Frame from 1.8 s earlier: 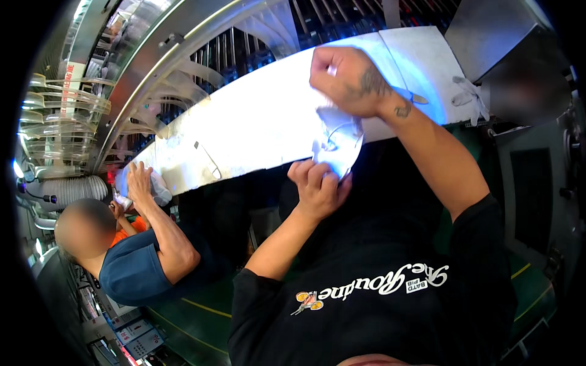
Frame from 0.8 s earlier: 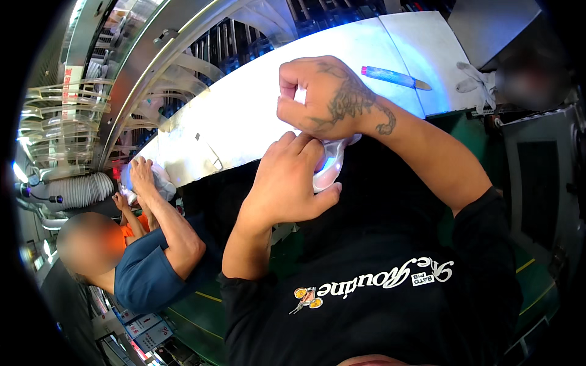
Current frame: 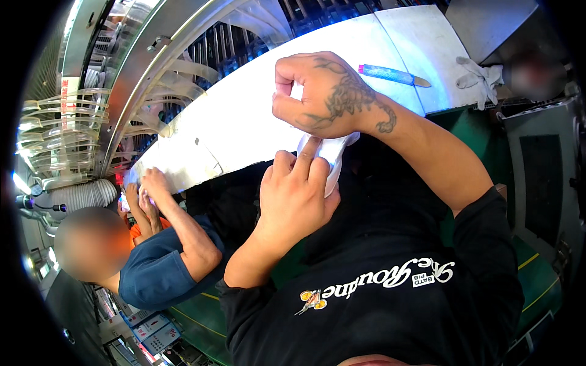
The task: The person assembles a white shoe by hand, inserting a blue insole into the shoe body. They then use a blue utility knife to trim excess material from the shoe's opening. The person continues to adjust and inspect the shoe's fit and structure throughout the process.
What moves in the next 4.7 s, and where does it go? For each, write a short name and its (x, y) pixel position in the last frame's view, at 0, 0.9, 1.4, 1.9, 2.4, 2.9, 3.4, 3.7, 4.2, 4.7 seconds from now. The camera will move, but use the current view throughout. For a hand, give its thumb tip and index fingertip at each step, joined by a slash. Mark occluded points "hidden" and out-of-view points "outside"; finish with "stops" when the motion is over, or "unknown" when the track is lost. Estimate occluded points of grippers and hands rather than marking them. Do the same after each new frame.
white and pink shoe with blue insert: (325, 142) (311, 98) (348, 170) (345, 159) (343, 155) (345, 153) (346, 154) (320, 142) (309, 128) (327, 136)
left hand: (326, 188)/(318, 171) (335, 122)/(302, 93) (360, 179)/(338, 152) (361, 183)/(333, 152) (360, 176)/(338, 152) (360, 167)/(337, 153) (354, 151)/(335, 125) (340, 171)/(296, 107) (335, 155)/(296, 94) (354, 157)/(321, 100)
right hand: (279, 104)/(291, 96) (337, 119)/(320, 60) (360, 189)/(356, 149) (347, 185)/(352, 142) (346, 171)/(350, 141) (349, 172)/(353, 140) (348, 165)/(342, 120) (337, 175)/(314, 108) (332, 152)/(309, 93) (356, 161)/(343, 143)

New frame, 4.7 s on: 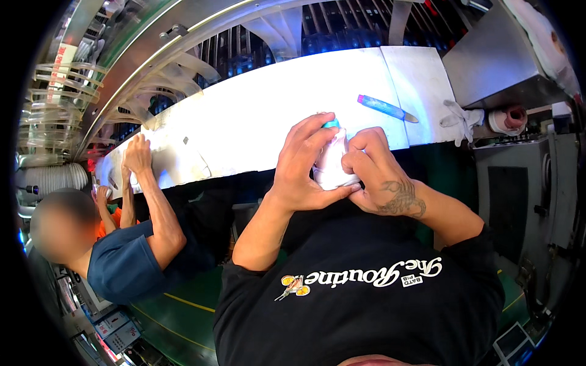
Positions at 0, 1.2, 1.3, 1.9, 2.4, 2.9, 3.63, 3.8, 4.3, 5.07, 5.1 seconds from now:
white and pink shoe with blue insert: (333, 160) (318, 167) (318, 169) (326, 171) (350, 165) (342, 168) (336, 175) (335, 177) (327, 171) (289, 165) (285, 167)
blue utility knife: (386, 109) (376, 104) (366, 101) (356, 125) (390, 147) (414, 119) (370, 131) (373, 135) (357, 130) (344, 117) (341, 118)
left hand: (352, 180)/(338, 130) (336, 192)/(313, 141) (335, 193)/(314, 144) (341, 194)/(324, 145) (360, 184)/(352, 133) (356, 190)/(347, 144) (352, 196)/(338, 150) (351, 197)/(336, 157) (344, 196)/(322, 142) (297, 200)/(274, 150) (290, 199)/(273, 150)
right hand: (352, 183)/(348, 168) (366, 105)/(373, 96) (356, 94)/(362, 88) (379, 69)/(358, 96) (437, 99)/(409, 121) (460, 79)/(443, 88) (387, 78)/(374, 97) (392, 82)/(382, 97) (369, 80)/(358, 99) (357, 68)/(337, 95) (357, 69)/(336, 96)

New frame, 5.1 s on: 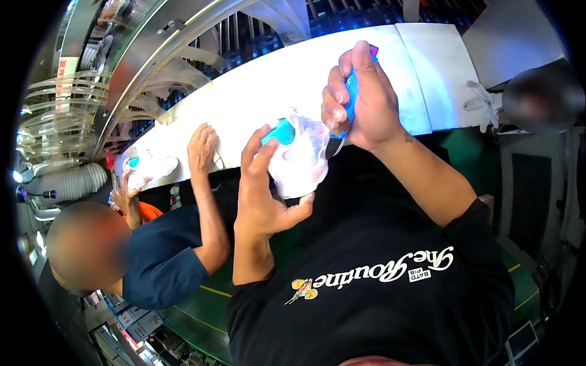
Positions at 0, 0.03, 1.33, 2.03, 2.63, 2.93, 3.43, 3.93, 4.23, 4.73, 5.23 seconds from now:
white and pink shoe with blue insert: (299, 156) (295, 157) (334, 161) (341, 170) (327, 168) (327, 169) (342, 149) (347, 150) stops
blue utility knife: (351, 101) (348, 102) (402, 102) (364, 109) (386, 128) (383, 132) (401, 141) (398, 127) (402, 145) stops
left hand: (309, 191)/(279, 140) (303, 191)/(279, 141) (332, 191)/(320, 151) (340, 199)/(335, 159) (328, 197)/(311, 160) (331, 195)/(315, 161) (352, 176)/(345, 137) (351, 179)/(352, 136) (348, 177)/(347, 135) (349, 177)/(348, 138) (357, 179)/(355, 143)
right hand: (364, 44)/(344, 76) (364, 46)/(345, 78) (402, 74)/(389, 100) (344, 100)/(348, 111) (395, 86)/(393, 111) (396, 88)/(390, 115) (420, 98)/(404, 134) (403, 82)/(401, 115) (420, 105)/(414, 136) (410, 106)/(404, 138) (411, 110)/(406, 143)

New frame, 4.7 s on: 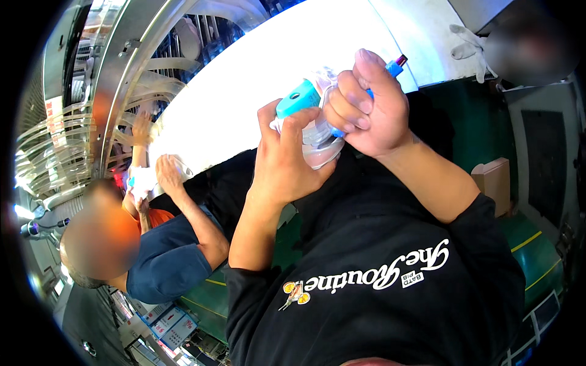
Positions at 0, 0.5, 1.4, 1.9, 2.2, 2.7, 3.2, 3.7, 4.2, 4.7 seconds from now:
white and pink shoe with blue insert: (316, 124) (318, 123) (312, 110) (306, 108) (302, 107) (304, 109) (313, 94) (316, 85) (314, 91) (330, 93)
blue utility knife: (363, 102) (361, 104) (363, 62) (348, 72) (342, 92) (348, 89) (358, 46) (357, 55) (332, 74) (387, 63)
left hand: (327, 152)/(311, 108) (336, 153)/(318, 112) (319, 146)/(299, 101) (318, 141)/(304, 90) (317, 137)/(305, 90) (326, 135)/(299, 96) (320, 121)/(285, 85) (326, 108)/(288, 63) (330, 111)/(294, 65) (329, 117)/(300, 73)
right hand: (366, 53)/(369, 93) (362, 56)/(370, 98) (364, 13)/(367, 43) (339, 30)/(347, 63) (334, 56)/(343, 81) (336, 42)/(347, 79) outside/(364, 32) (341, 12)/(355, 39) (315, 64)/(327, 80) (355, 80)/(368, 67)

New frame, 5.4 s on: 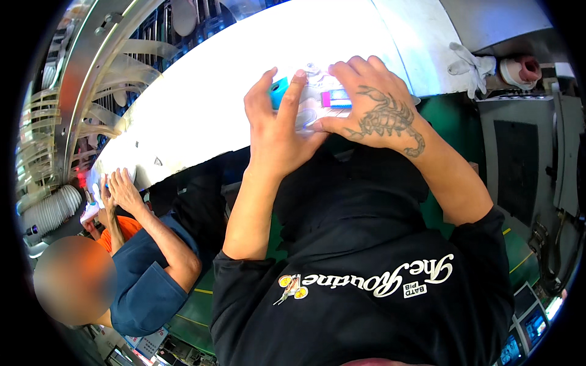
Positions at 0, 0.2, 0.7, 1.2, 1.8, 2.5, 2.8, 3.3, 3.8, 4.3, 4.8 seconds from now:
white and pink shoe with blue insert: (316, 99) (309, 101) (311, 104) (311, 100) (312, 99) (323, 111) (315, 128) (315, 130) (320, 132) (371, 108) (339, 77)
blue utility knife: (362, 99) (359, 93) (357, 99) (357, 99) (363, 103) (385, 76) (416, 103) (385, 87) (381, 84) (444, 62) (472, 84)
left hand: (317, 123)/(298, 71) (316, 134)/(272, 81) (313, 128)/(277, 86) (313, 118)/(276, 80) (317, 123)/(273, 81) (312, 142)/(280, 90) (311, 160)/(282, 92) (325, 164)/(319, 97) (335, 166)/(332, 115) (374, 144)/(348, 76) (322, 97)/(317, 43)
right hand: (320, 122)/(335, 72) (320, 118)/(334, 65) (320, 123)/(338, 71) (321, 127)/(335, 64) (333, 127)/(336, 63) (348, 87)/(367, 66) (480, 92)/(392, 82) (420, 40)/(385, 70) (409, 32)/(388, 58) (440, 20)/(429, 59) (500, 61)/(460, 73)

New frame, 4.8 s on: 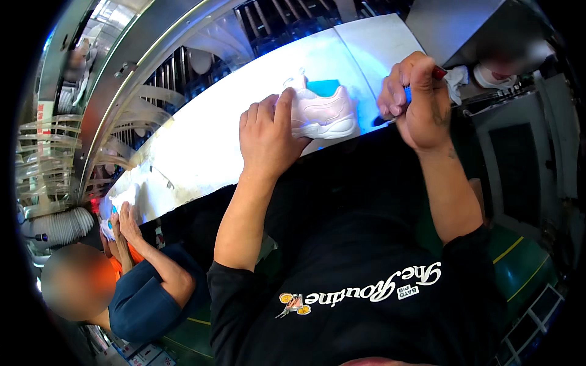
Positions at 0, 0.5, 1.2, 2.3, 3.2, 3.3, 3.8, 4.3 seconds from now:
white and pink shoe with blue insert: (316, 113) (303, 116) (307, 115) (313, 124) (320, 122) (318, 125) (322, 123) (324, 129)
blue utility knife: (410, 94) (345, 93) (345, 97) (351, 118) (339, 93) (334, 91) (358, 94) (367, 106)
left hand: (304, 132)/(292, 86) (303, 138)/(283, 97) (317, 136)/(288, 92) (308, 144)/(307, 103) (332, 136)/(315, 102) (327, 136)/(313, 107) (333, 137)/(319, 102) (332, 142)/(325, 110)
right hand: (428, 64)/(403, 89) (353, 50)/(346, 79) (355, 57)/(349, 86) (321, 135)/(328, 89) (326, 58)/(329, 84) (309, 64)/(319, 88) (348, 50)/(356, 79) (359, 65)/(368, 92)

